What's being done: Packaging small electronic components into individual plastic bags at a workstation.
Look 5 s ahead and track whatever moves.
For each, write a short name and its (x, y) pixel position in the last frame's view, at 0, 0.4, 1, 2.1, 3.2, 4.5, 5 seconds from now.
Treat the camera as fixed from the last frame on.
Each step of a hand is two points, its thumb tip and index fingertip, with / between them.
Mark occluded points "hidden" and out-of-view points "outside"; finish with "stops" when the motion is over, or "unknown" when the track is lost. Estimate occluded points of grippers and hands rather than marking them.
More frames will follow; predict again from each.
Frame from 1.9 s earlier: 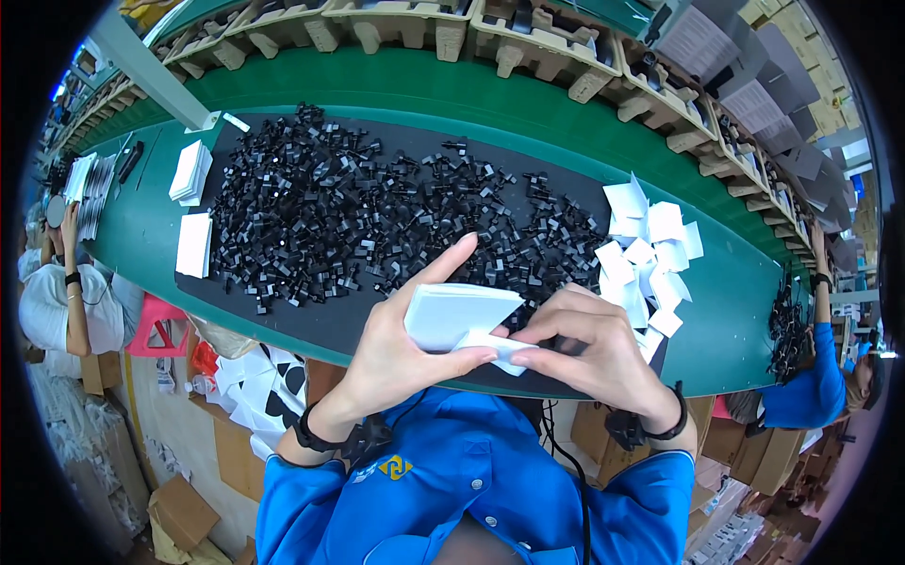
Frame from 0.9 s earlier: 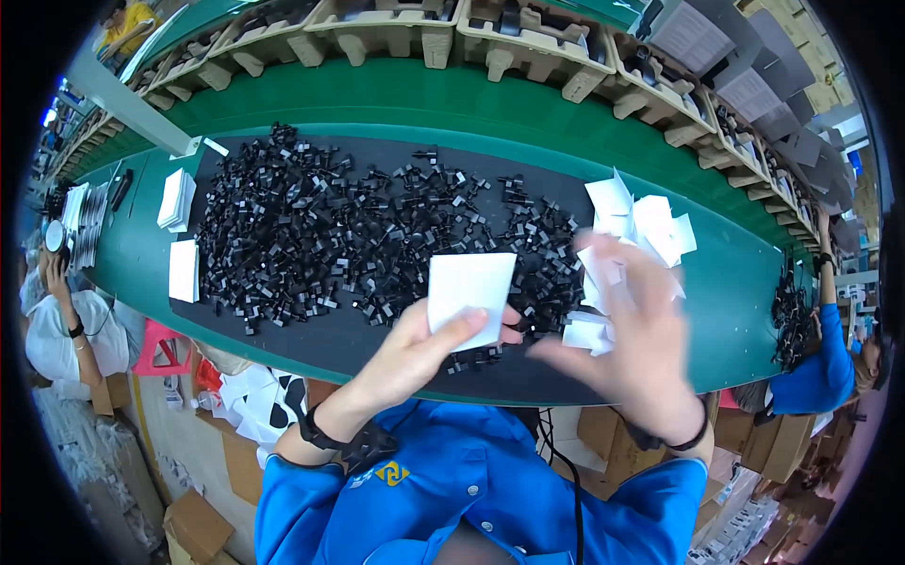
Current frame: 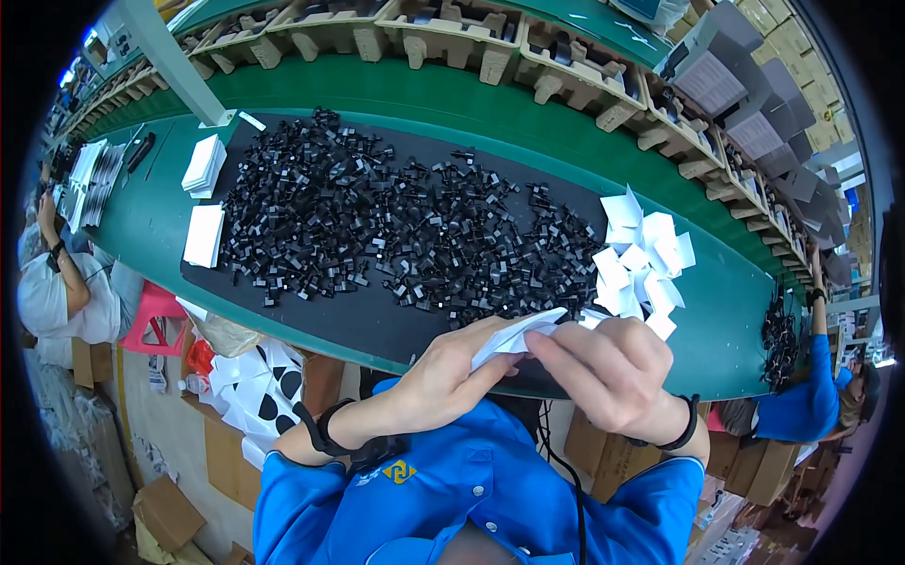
stack of small white bags: (518, 329) (482, 352) (453, 333) (427, 301) (481, 326) (446, 285) (481, 337)
small white bag: (515, 342) (486, 360) (460, 352) (432, 322) (477, 348) (501, 334) (510, 351)
left hand: (515, 358)/(530, 329) (499, 409)/(520, 357) (471, 396)/(487, 340) (458, 354)/(461, 301) (488, 368)/(514, 290) (495, 336)/(482, 246) (505, 349)/(513, 286)
right hand: (528, 368)/(534, 335) (525, 400)/(515, 380) (524, 334)/(493, 312) (529, 275)/(530, 262) (514, 364)/(501, 347) (551, 357)/(540, 315) (523, 345)/(529, 333)

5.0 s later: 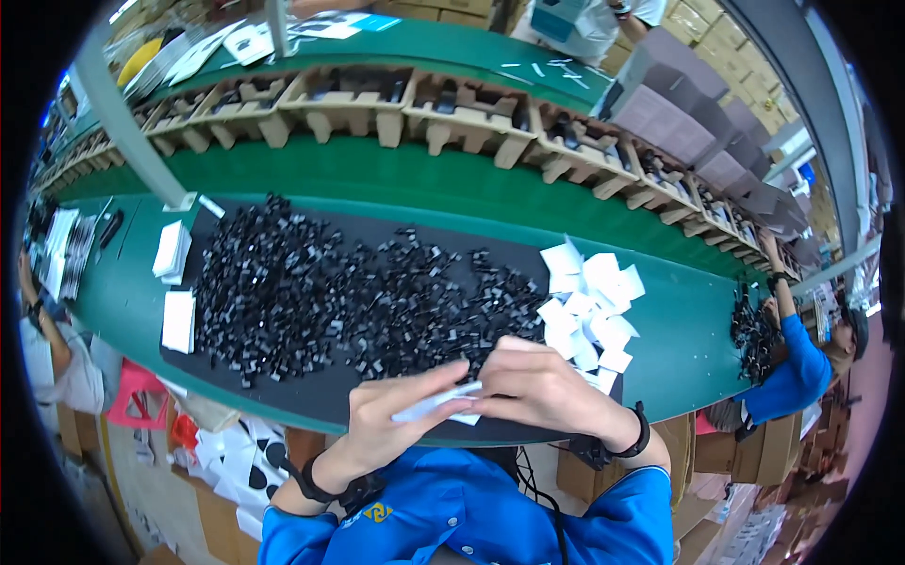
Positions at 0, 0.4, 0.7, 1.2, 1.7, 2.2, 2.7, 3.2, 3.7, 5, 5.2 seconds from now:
stack of small white bags: (436, 403) (277, 325) (298, 324) (287, 326) (288, 332) (286, 332) (302, 329) (390, 330) (435, 405) (369, 348) (372, 353)
small white bag: (464, 411) (525, 137) (527, 119) hidden hidden hidden hidden hidden hidden hidden hidden
small white bag: hidden hidden hidden hidden hidden hidden hidden hidden (436, 419) (379, 365) (381, 370)
left hand: (461, 410)/(457, 356) (317, 330)/(319, 315) (324, 321)/(329, 312) (311, 325)/(313, 308) (302, 326)/(304, 308) (299, 325)/(304, 313) (310, 322)/(321, 307) (412, 345)/(423, 320) (451, 426)/(462, 385) (402, 382)/(390, 342) (402, 384)/(391, 343)
right hand: (476, 404)/(480, 393) (538, 156)/(547, 161) (531, 115)/(542, 118) (431, 97)/(444, 93) (430, 96)/(437, 88) (443, 87)/(456, 87) (406, 111)/(422, 75) (421, 357)/(406, 310) (472, 439)/(461, 418) (452, 318)/(445, 295) (449, 316)/(447, 299)

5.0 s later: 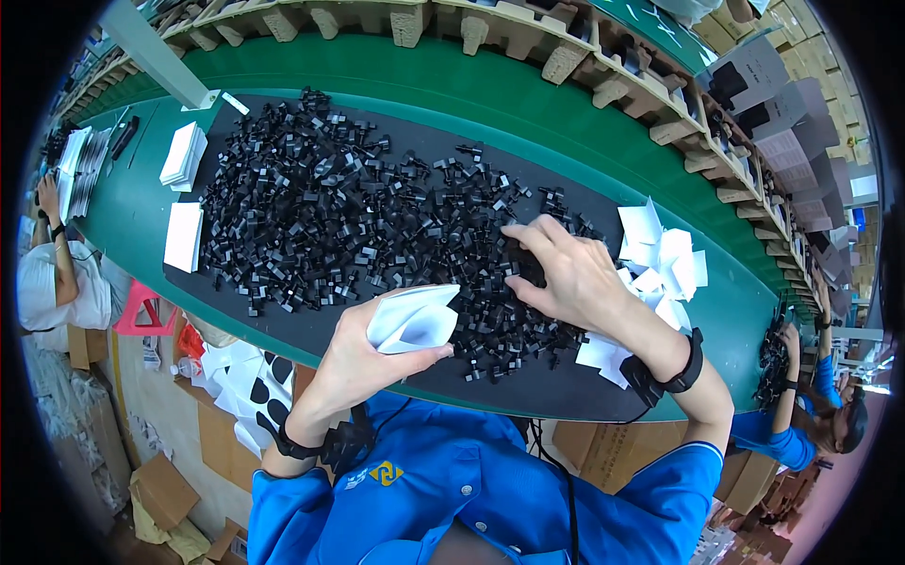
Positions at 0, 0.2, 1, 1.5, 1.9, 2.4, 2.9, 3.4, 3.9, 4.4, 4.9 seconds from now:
stack of small white bags: (412, 304) (414, 311) (456, 320) (470, 332) (475, 365) (457, 339) (455, 299) (449, 318) (327, 232) (338, 242) (367, 255)
small white bag: (420, 328) (422, 336) (458, 343) (469, 354) (473, 384) (512, 364) (509, 347) (495, 343) (630, 116) (628, 65) hidden
small black plastic component: hidden (506, 260) (488, 346) hidden hidden hidden hidden hidden hidden hidden hidden
left hand: (446, 356)/(439, 298) (446, 358)/(441, 302) (476, 364)/(491, 294) (471, 370)/(508, 298) (483, 395)/(514, 307) (491, 371)/(463, 257) (491, 341)/(482, 267) (497, 358)/(489, 277) (388, 237)/(393, 236) (357, 231)/(366, 225) (373, 250)/(398, 239)
right hand: (518, 277)/(516, 248) (512, 272)/(514, 251) (537, 340)/(523, 326) (538, 390)/(510, 357) (523, 405)/(504, 378) (521, 383)/(526, 347) (557, 349)/(531, 328) (524, 363)/(523, 340) (659, 134)/(663, 138) (635, 66)/(646, 68) (579, 130)/(585, 66)

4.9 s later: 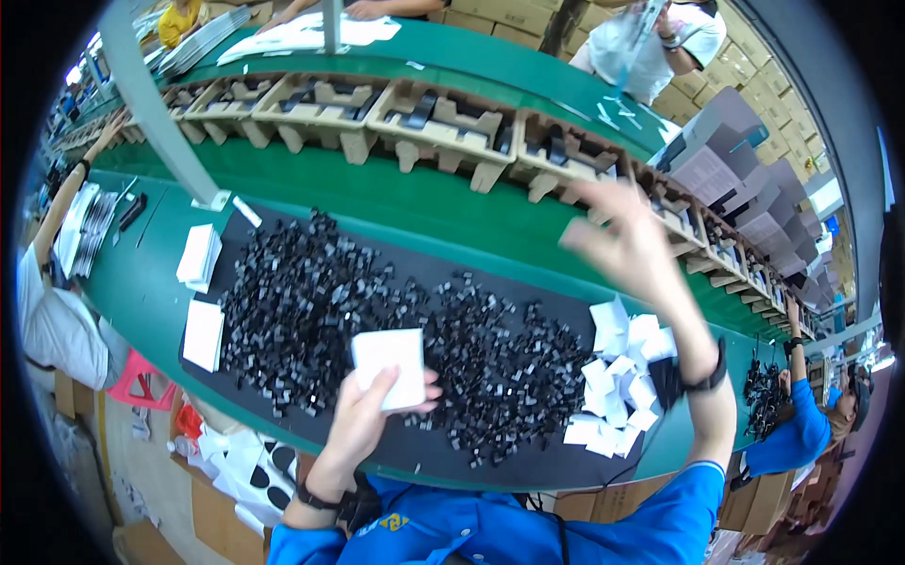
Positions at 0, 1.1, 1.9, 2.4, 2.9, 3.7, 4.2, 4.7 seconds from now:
stack of small white bags: (389, 367) (483, 464) (449, 415) (431, 410) (448, 408) (478, 447) (432, 435) (456, 389)
small white bag: hidden (483, 479) (457, 434) (436, 429) (455, 425) (476, 464) (505, 444) (502, 427)
small black plastic component: hidden hidden hidden (511, 364) (519, 409) hidden hidden hidden
left hand: (396, 364)/(416, 353) (496, 501)/(509, 461) (477, 456)/(479, 406) (466, 453)/(462, 405) (477, 442)/(476, 393) (496, 465)/(515, 427) (483, 460)/(464, 381) (479, 424)/(483, 386)
right hand: (573, 253)/(577, 194) (513, 486)/(507, 477) (526, 382)/(523, 370) (516, 375)/(519, 363) (529, 404)/(521, 396) (519, 473)/(498, 452) (523, 457)/(519, 425) (543, 429)/(514, 420)

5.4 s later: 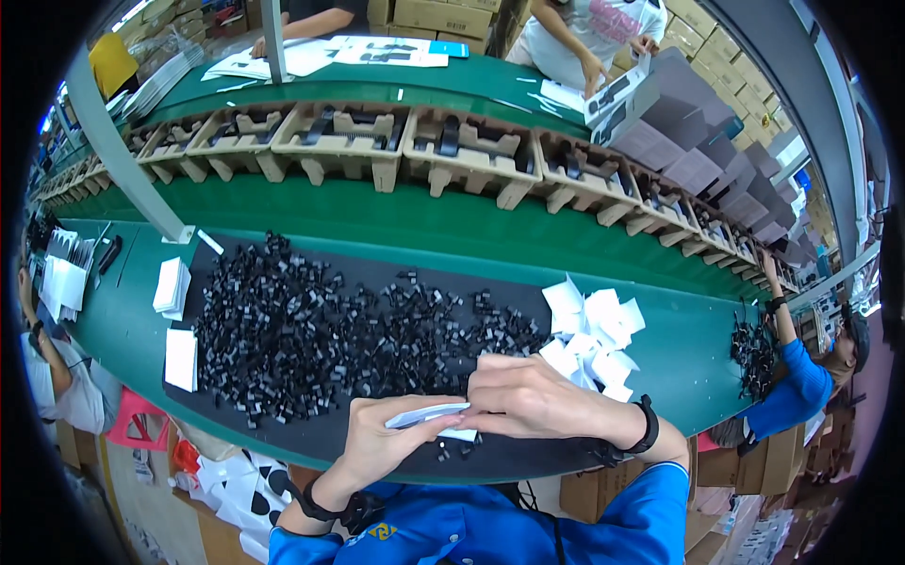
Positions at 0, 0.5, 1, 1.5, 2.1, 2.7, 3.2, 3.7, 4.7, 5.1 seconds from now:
stack of small white bags: (426, 414) (295, 362) (321, 363) (416, 375) (443, 436) (388, 413) (398, 415) (413, 428) (403, 410) (396, 417)
small white bag: (458, 431) (535, 162) hidden hidden hidden hidden hidden hidden hidden hidden
small white bag: hidden hidden hidden (416, 396) (441, 450) (399, 424) (407, 423) (413, 440) (430, 416) (451, 427)
small black plastic component: hidden hidden hidden hidden hidden (475, 355) (450, 400) (419, 438) hidden hidden
left hand: (449, 427)/(447, 399) (312, 354)/(315, 340) (337, 360)/(347, 342) (432, 406)/(443, 379) (459, 482)/(469, 436) (423, 437)/(417, 394) (428, 439)/(425, 397) (430, 448)/(438, 407) (437, 435)/(393, 351) (435, 432)/(394, 358)
right hand: (473, 419)/(479, 409) (534, 156)/(547, 157) (462, 251)/(460, 192) (450, 411)/(439, 381) (475, 481)/(456, 467) (477, 357)/(477, 343) (474, 406)/(465, 390) (458, 443)/(440, 427) (468, 443)/(453, 423) (465, 432)/(452, 398)

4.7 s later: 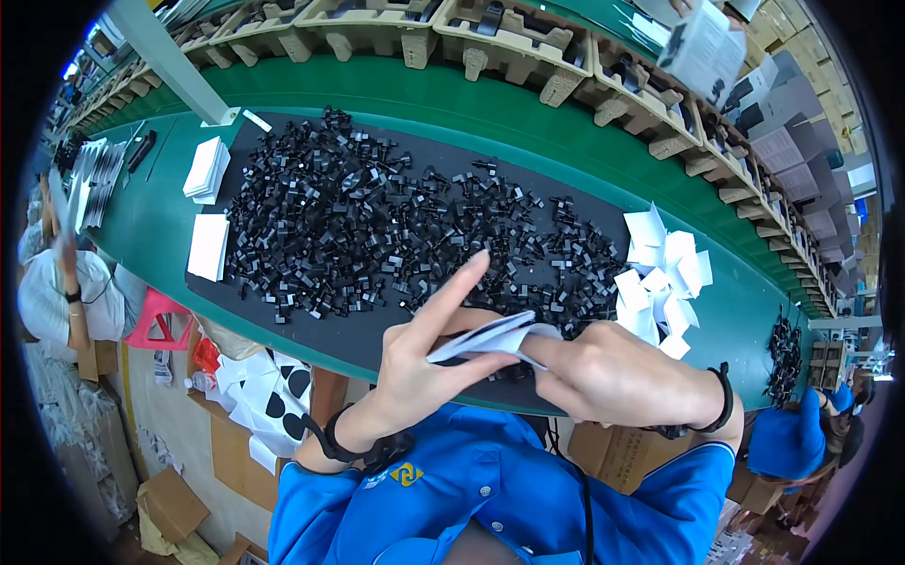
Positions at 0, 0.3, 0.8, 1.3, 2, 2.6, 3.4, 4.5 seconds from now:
stack of small white bags: (478, 333) (470, 342) (476, 310) (476, 317) (325, 249) (353, 263) (493, 274) (457, 329)
small white bag: (509, 345) (536, 365) (531, 356) (523, 346) (579, 185) (606, 68) hidden hidden
left hand: (511, 369)/(481, 256) (514, 367)/(482, 265) (517, 346)/(511, 287) (530, 360)/(518, 284) (365, 235)/(383, 233) (370, 247)/(382, 245) (514, 293)/(530, 273) (489, 381)/(495, 331)
right hand: (545, 386)/(532, 358) (548, 372)/(549, 329) (576, 363)/(551, 342) (553, 361)/(557, 341) (617, 184)/(624, 186) (620, 69)/(624, 68) (507, 314)/(506, 241) (578, 278)/(559, 263)

